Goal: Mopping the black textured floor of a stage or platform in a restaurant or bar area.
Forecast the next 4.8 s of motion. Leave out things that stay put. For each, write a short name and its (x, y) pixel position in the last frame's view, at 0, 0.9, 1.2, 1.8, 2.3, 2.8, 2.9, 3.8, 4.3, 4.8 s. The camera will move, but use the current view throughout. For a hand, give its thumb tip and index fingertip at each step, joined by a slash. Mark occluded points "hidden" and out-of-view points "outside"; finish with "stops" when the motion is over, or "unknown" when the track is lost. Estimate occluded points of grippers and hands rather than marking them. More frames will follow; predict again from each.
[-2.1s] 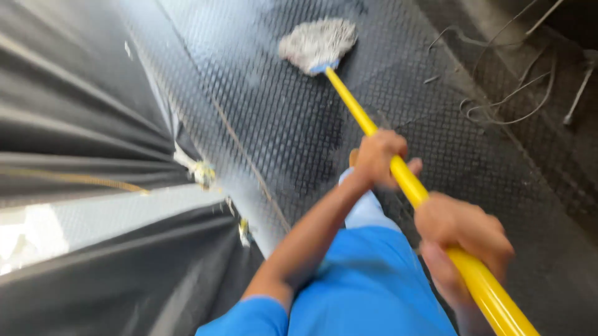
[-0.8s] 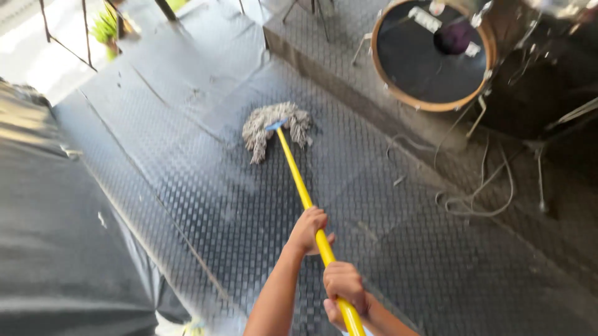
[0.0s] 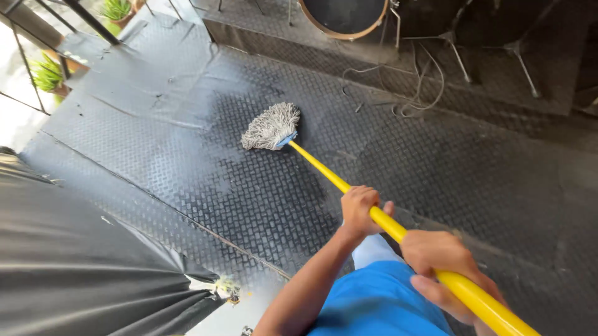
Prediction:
string mop with yellow handle: (329, 175) (327, 137) (306, 106) (311, 95) (356, 204) (366, 240) (361, 218) (328, 95) (345, 146) (352, 262)
left hand: (388, 205)/(373, 208) (369, 198)/(358, 191) (349, 165)/(338, 160) (344, 150)/(334, 144) (403, 254)/(384, 249) (407, 305)/(395, 297) (399, 289)/(387, 278) (335, 163)/(333, 156) (380, 209)/(371, 201) outside/(371, 334)
right hand: (411, 284)/(417, 274) (381, 247)/(389, 247) (353, 181)/(361, 185) (342, 165)/(355, 160) outside outside outside (328, 167)/(340, 176) (373, 265)/(393, 270) outside

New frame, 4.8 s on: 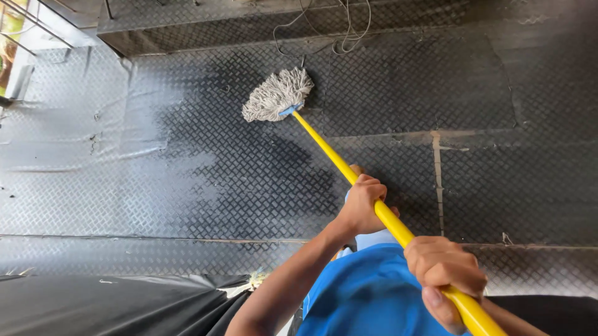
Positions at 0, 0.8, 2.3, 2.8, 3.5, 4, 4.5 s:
string mop with yellow handle: (332, 154) (298, 52) (381, 125) (463, 154) (588, 187) (425, 133) (479, 169)
left hand: (393, 212)/(377, 207) (339, 112)/(323, 109) (413, 152)/(406, 146) (473, 165)/(462, 162) outside/(593, 197) (458, 145)/(446, 149) (494, 179)/(483, 182)
right hand: (421, 295)/(434, 294) (331, 113)/(338, 126) (497, 174)/(502, 176) outside outside (569, 170)/(567, 169) outside

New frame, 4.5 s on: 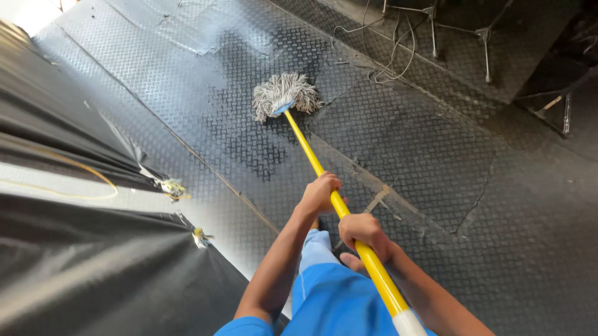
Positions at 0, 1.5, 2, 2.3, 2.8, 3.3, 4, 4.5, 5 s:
string mop with yellow handle: (309, 152) (364, 182) (501, 267) (538, 310) (434, 253) (326, 182) (318, 192) outside (459, 309)
left hand: (344, 201)/(335, 196) (385, 219)/(384, 213) (533, 279)/(517, 286) (575, 321)/(565, 331) (460, 263)/(455, 272) (375, 201)/(367, 207) (361, 202)/(348, 208) (565, 334)/outside (493, 303)/(481, 317)
right hand: (338, 254)/(356, 251) (485, 269)/(484, 267) outside outside outside (445, 252)/(450, 247) (427, 261)/(429, 258) outside outside

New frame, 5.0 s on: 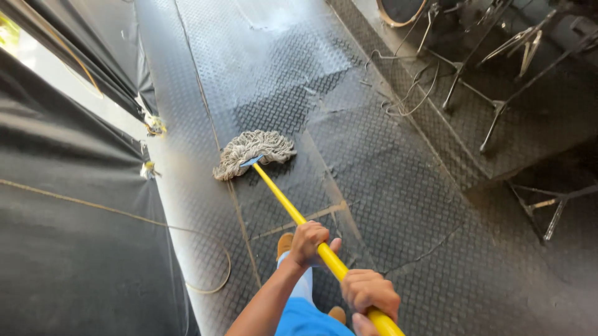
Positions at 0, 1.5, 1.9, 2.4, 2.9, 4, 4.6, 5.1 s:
string mop with yellow handle: (287, 203) (256, 189) (295, 317) (233, 206) (179, 136) outside (280, 233) (295, 138)
left hand: (336, 241)/(320, 245) (331, 222)/(317, 223) (373, 326)/outside (286, 234)/(276, 240) (225, 177)/(215, 182) outside (309, 280)/(295, 272) (330, 193)/(315, 185)
right hand: (352, 319)/(362, 313) (354, 305)/(362, 293) outside (281, 321)/(294, 315) (182, 205)/(192, 205) outside outside (316, 229)/(321, 236)

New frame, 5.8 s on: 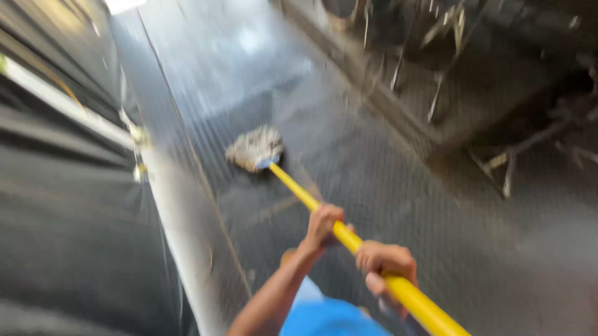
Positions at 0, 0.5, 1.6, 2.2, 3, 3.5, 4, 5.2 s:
string mop with yellow handle: (300, 192) (326, 215) (286, 109) (384, 257) (416, 276) (384, 302) (272, 255) outside
left hand: (351, 229)/(335, 226) (368, 260)/(355, 259) (319, 155)/(310, 152) (455, 299)/(441, 293) (495, 330)/(483, 316) outside/(447, 328) (320, 278)/(315, 274) outside
right hand: (369, 282)/(375, 282) outside (329, 153)/(336, 158) outside outside outside outside outside

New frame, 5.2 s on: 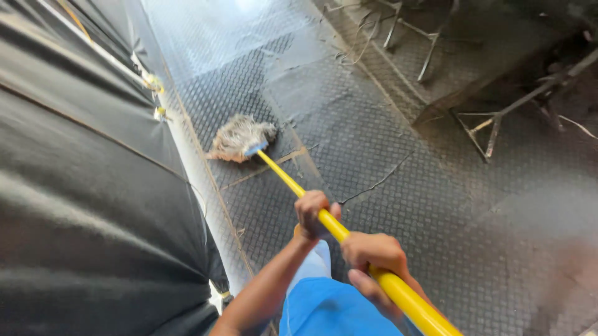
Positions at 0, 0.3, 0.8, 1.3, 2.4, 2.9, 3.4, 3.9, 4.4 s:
string mop with yellow handle: (287, 178) (313, 210) (324, 131) (265, 82) (368, 199) (352, 172) (389, 151) (407, 153) (483, 191)
left hand: (334, 206)/(323, 210) (366, 257)/(352, 258) (360, 183)/(351, 181) (314, 128)/(302, 127) (426, 243)/(409, 241) (409, 216)/(397, 216) (443, 190)/(422, 193) (418, 194)/(409, 192) (513, 225)/(505, 225)
right hand: (354, 283)/(360, 269) (377, 309)/(382, 324) (393, 222)/(398, 221) (319, 128)/(325, 130) (553, 310)/(556, 305) (511, 260)/(515, 259) (589, 186)/(584, 192) (562, 192)/(555, 200) outside

